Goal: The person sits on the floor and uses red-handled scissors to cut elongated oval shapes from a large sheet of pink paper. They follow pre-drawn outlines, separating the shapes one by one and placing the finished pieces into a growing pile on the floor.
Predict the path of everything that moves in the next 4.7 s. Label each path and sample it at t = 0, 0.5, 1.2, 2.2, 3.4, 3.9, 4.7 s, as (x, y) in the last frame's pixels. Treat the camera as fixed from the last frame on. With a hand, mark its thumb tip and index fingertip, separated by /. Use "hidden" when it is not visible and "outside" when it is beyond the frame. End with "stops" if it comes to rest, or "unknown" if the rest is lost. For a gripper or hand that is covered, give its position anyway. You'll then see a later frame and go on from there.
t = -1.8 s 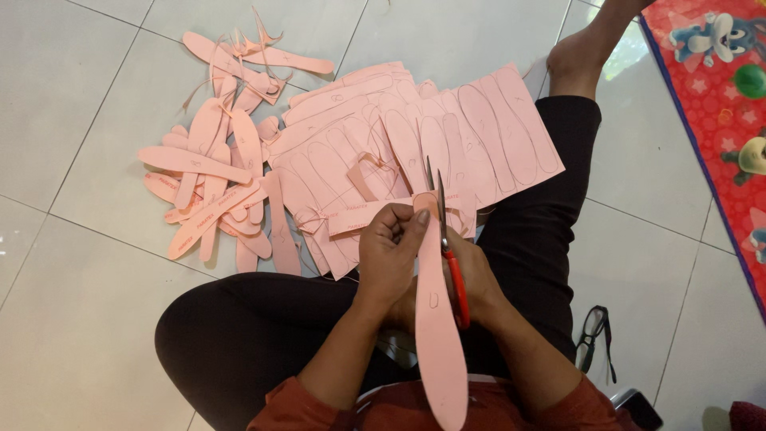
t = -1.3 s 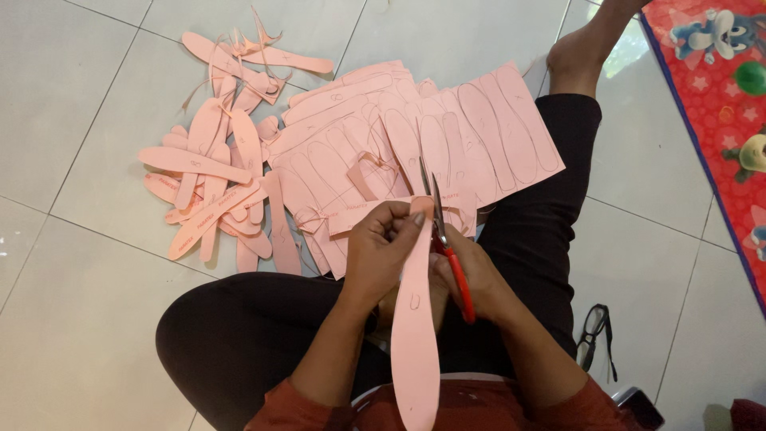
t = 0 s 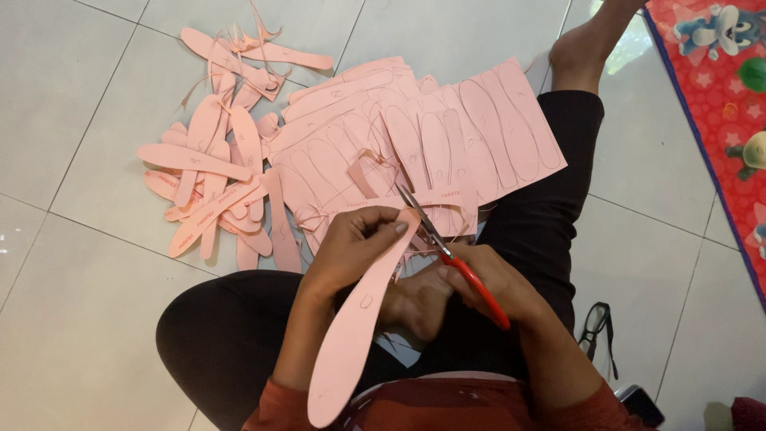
red-handled scissors: (444, 251) (439, 238) (444, 239) (441, 242) (436, 247) (434, 248) (440, 227)
pink paper oval cutout: (360, 310) (346, 246) (338, 242) (321, 212) (321, 152) (328, 136) (355, 144)
left hand: (401, 228)/(407, 223) (416, 203)/(422, 202) (414, 206)/(418, 201) (419, 208)/(405, 191) (406, 206)/(385, 181) (403, 206)/(378, 161) (402, 212)/(392, 184)
right hand: (445, 270)/(440, 270) (427, 249)/(421, 255) (434, 245)/(420, 246) (428, 248)/(417, 234) (428, 258)/(430, 255) (423, 258)/(431, 270) (429, 232)/(434, 256)

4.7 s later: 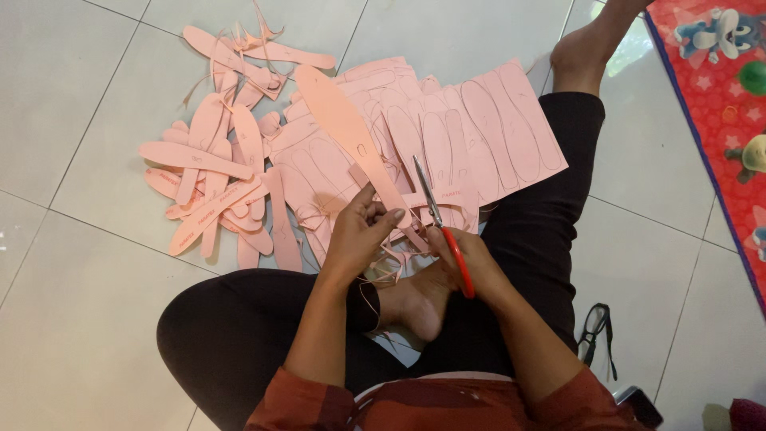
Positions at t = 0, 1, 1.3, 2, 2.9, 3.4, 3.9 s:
red-handled scissors: (440, 227) (447, 223) (442, 221) (441, 224) (439, 237) (439, 240) (442, 246)
pink paper oval cutout: (357, 142) (253, 164) stops
pink paper strip with drawn oval outline: (410, 200) (395, 202) (358, 164) (379, 200) (402, 296) (408, 297) (408, 304)
left hand: (402, 212)/(393, 184) (397, 210)/(395, 182) (360, 176)/(364, 167) (361, 171)/(353, 155) (406, 249)/(402, 193) (409, 251)/(399, 200) (414, 255)/(410, 202)
right hand: (429, 232)/(434, 256) (435, 233)/(437, 242) (430, 234)/(435, 238) (428, 251)/(427, 239) (431, 255)/(419, 243) (433, 260)/(418, 237) (437, 262)/(419, 252)

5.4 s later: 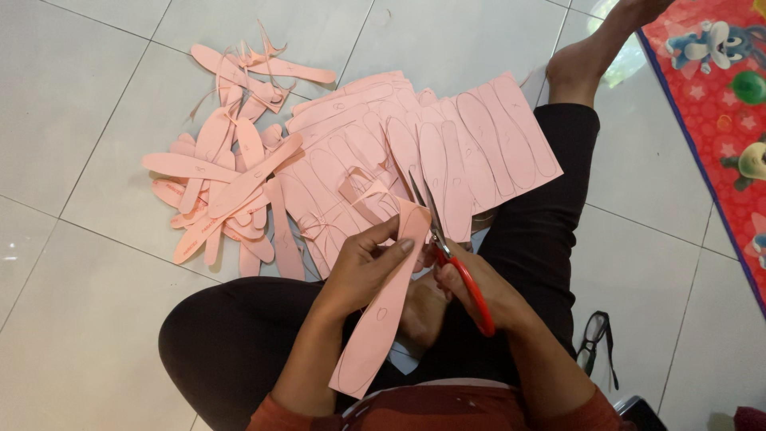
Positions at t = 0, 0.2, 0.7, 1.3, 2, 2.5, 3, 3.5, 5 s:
red-handled scissors: (444, 249) (445, 249) (449, 253) (459, 234) (439, 248) (439, 250) (435, 254) stops
pink paper strip with drawn oval outline: (385, 300) (387, 300) (386, 302) (370, 264) (331, 255) (325, 247) (311, 206) (319, 208) (334, 153)
left hand: (411, 243)/(417, 218) (413, 241)/(421, 219) (411, 243)/(422, 229) (397, 243)/(406, 200) (399, 222)/(413, 218) (398, 221)/(406, 219) (387, 208)/(387, 193) (406, 212)/(400, 206) (401, 214)/(363, 183)
right hand: (448, 264)/(424, 263) (452, 266)/(425, 265) (451, 270)/(435, 268) (461, 241)/(440, 262) (433, 264)/(416, 254) (439, 266)/(430, 276) (430, 274)/(430, 283) (431, 271)/(413, 248) (438, 275)/(417, 269)

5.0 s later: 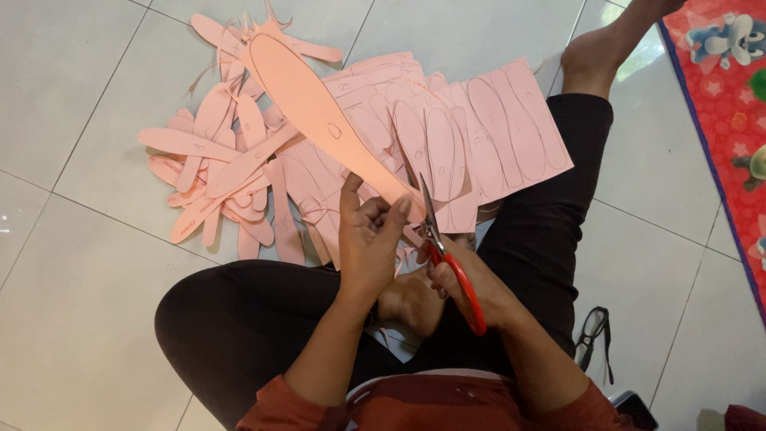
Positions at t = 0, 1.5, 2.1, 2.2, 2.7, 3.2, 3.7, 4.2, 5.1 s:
red-handled scissors: (439, 248) (434, 249) (441, 250) (440, 249) (432, 252) (444, 251) (443, 252) (440, 255) (446, 262)
pink paper strip with drawn oval outline: (339, 135) (358, 130) (385, 133) (384, 132) (368, 139) (403, 163) (397, 159) (396, 192) (401, 196)
left hand: (405, 202)/(366, 168) (386, 197)/(359, 160) (407, 208)/(386, 170) (406, 206)/(384, 169) (383, 188)/(368, 163) (414, 214)/(400, 183) (411, 210)/(399, 183) (401, 201)/(386, 177) (400, 194)/(393, 177)
right hand: (440, 265)/(418, 258) (429, 265)/(438, 270) (435, 266)/(435, 262) (431, 264)/(440, 266) (422, 268)/(438, 275) (431, 264)/(416, 219) (428, 259)/(420, 243) (421, 270)/(416, 234) (426, 266)/(422, 253)

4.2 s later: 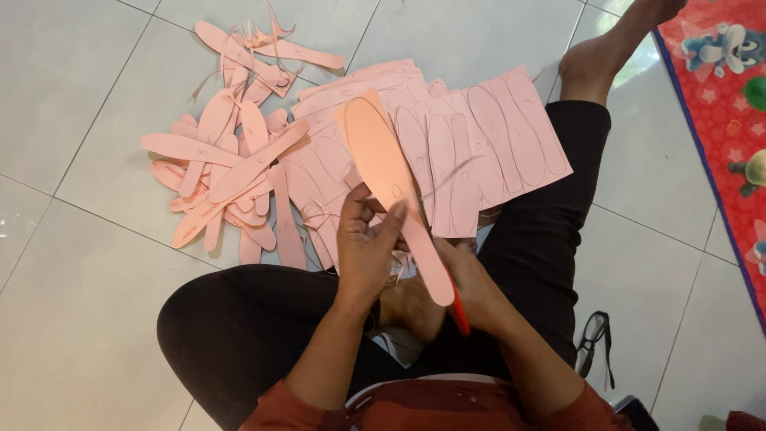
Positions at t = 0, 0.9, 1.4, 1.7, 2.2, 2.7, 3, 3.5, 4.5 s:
red-handled scissors: (440, 260) (446, 267) (444, 252) (443, 252) (443, 245) (443, 248) (445, 250) (440, 249) (448, 247)
pink paper strip with drawn oval outline: (397, 198) (402, 202) (420, 236) (419, 235) (407, 245) (419, 252) (422, 253) (411, 252) (415, 279)
left hand: (402, 206)/(387, 183) (401, 199)/(394, 182) (411, 213)/(403, 194) (407, 213)/(399, 193) (401, 215)/(391, 185) (415, 222)/(404, 187) (419, 222)/(408, 187) (398, 200)/(394, 186) (417, 219)/(412, 195)
right hand: (422, 275)/(416, 239) (427, 271)/(423, 258) (424, 272)/(423, 224) (426, 267)/(426, 244) (431, 257)/(430, 251) (439, 261)/(429, 251) (436, 257)/(432, 256) (434, 264)/(431, 261) (438, 259)/(432, 251)

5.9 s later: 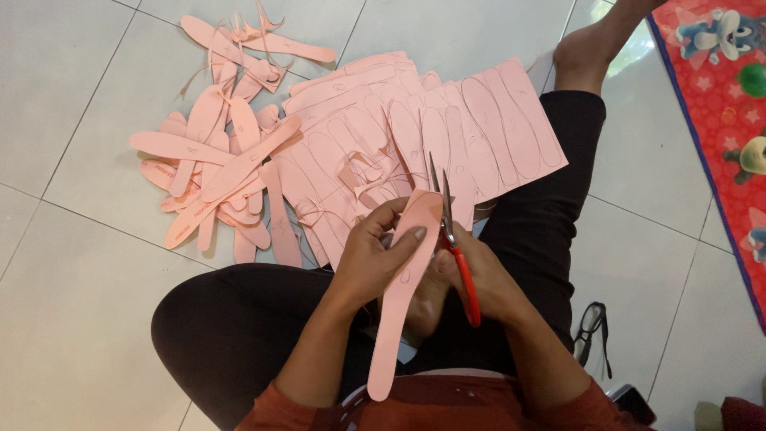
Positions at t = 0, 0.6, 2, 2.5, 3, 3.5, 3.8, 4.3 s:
red-handled scissors: (451, 241) (451, 245) (443, 235) (434, 243) (435, 243) (434, 246) (434, 249) (436, 253)
pink paper strip with drawn oval outline: (402, 289) (382, 288) (338, 230) (315, 200) (310, 206) (304, 185) (304, 178) (302, 170)
left hand: (420, 233)/(421, 208) (410, 234)/(410, 205) (398, 211)/(407, 202) (384, 194)/(393, 194) (411, 208)/(413, 206) (403, 207)/(404, 204) (399, 209)/(401, 205) (395, 215)/(398, 213)
right hand: (439, 255)/(430, 225) (444, 256)/(440, 264) (439, 245)/(425, 251) (428, 257)/(425, 267) (424, 262)/(415, 226) (427, 264)/(431, 261) (427, 266)/(433, 269) (430, 266)/(442, 279)

